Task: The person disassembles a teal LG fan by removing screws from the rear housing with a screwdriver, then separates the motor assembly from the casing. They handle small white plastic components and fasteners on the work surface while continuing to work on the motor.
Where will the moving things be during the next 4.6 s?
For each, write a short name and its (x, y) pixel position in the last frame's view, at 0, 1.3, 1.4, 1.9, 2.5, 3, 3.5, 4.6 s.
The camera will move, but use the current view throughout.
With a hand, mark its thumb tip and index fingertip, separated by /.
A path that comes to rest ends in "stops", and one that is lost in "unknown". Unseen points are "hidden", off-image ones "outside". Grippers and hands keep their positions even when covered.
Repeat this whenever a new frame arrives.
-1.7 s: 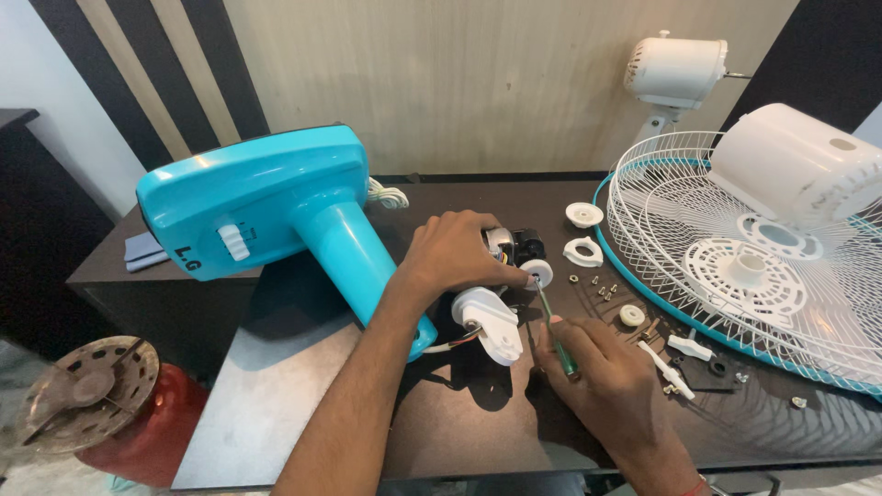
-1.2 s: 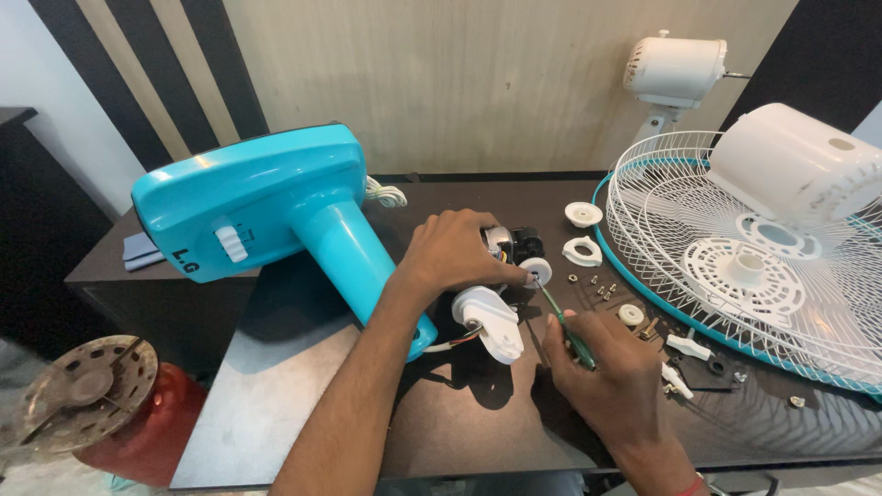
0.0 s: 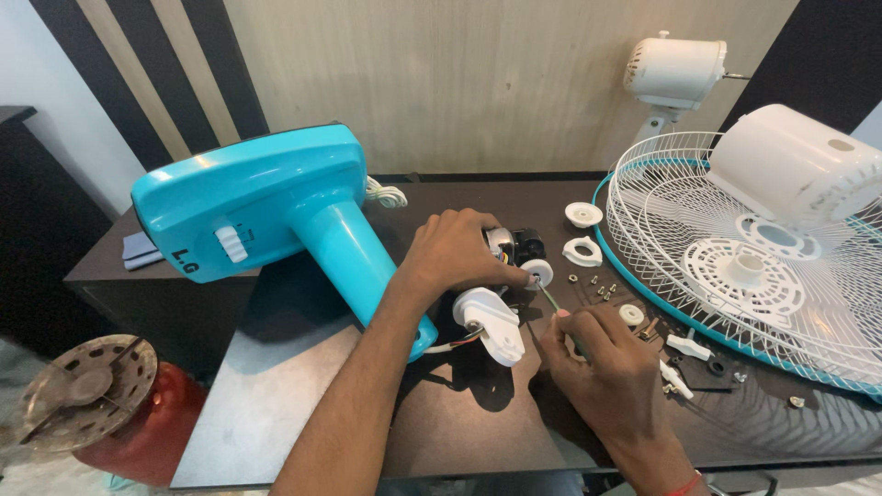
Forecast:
green-handled screwdriver: (562, 318) (560, 301) (561, 303) (565, 311) (566, 309) (566, 304) (562, 304) (558, 295)
right hand: (552, 327)/(564, 325) (558, 323)/(563, 310) (560, 320)/(565, 308) (555, 317)/(571, 301) (556, 308)/(566, 290) (560, 314)/(567, 297) (555, 311)/(563, 301) (556, 308)/(560, 296)

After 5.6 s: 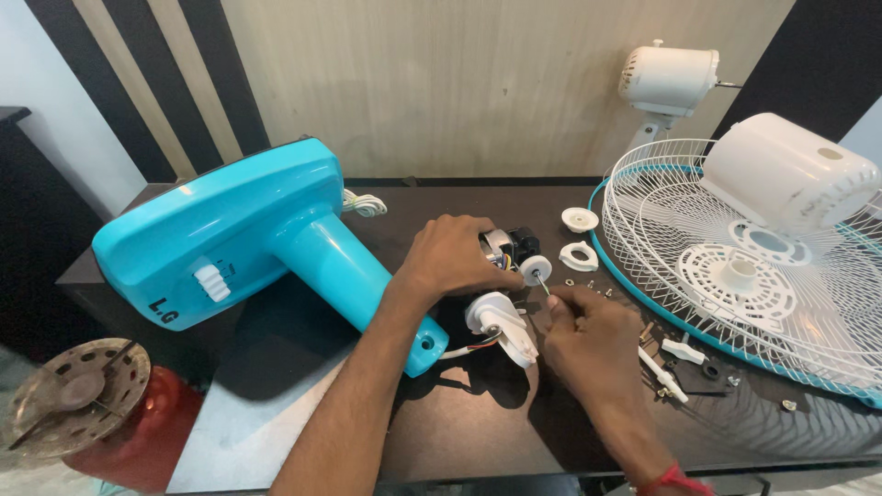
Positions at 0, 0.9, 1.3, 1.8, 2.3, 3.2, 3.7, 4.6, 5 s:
right hand: (555, 302)/(551, 295) (557, 304)/(546, 282) (555, 309)/(563, 299) (546, 300)/(552, 304) (561, 311)/(568, 306) (555, 308)/(567, 294) (548, 309)/(549, 294) (558, 323)/(549, 302) (552, 304)/(561, 289)

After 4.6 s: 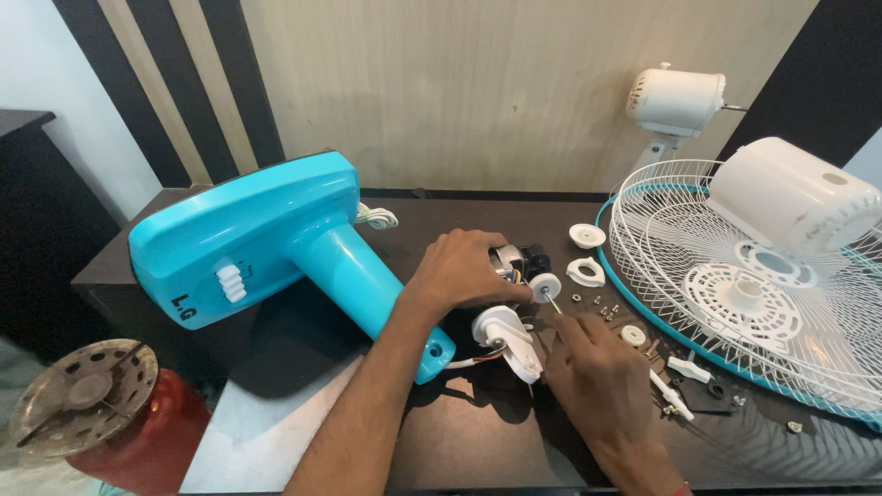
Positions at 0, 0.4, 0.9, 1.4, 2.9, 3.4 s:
green-handled screwdriver: (558, 310) (559, 310) (558, 307) (560, 309) (553, 303) (566, 326)
right hand: (566, 337)/(557, 316) (559, 318)/(568, 303) (561, 326)/(568, 321) (560, 312)/(563, 310) (547, 324)/(546, 313) (561, 307)/(571, 300)

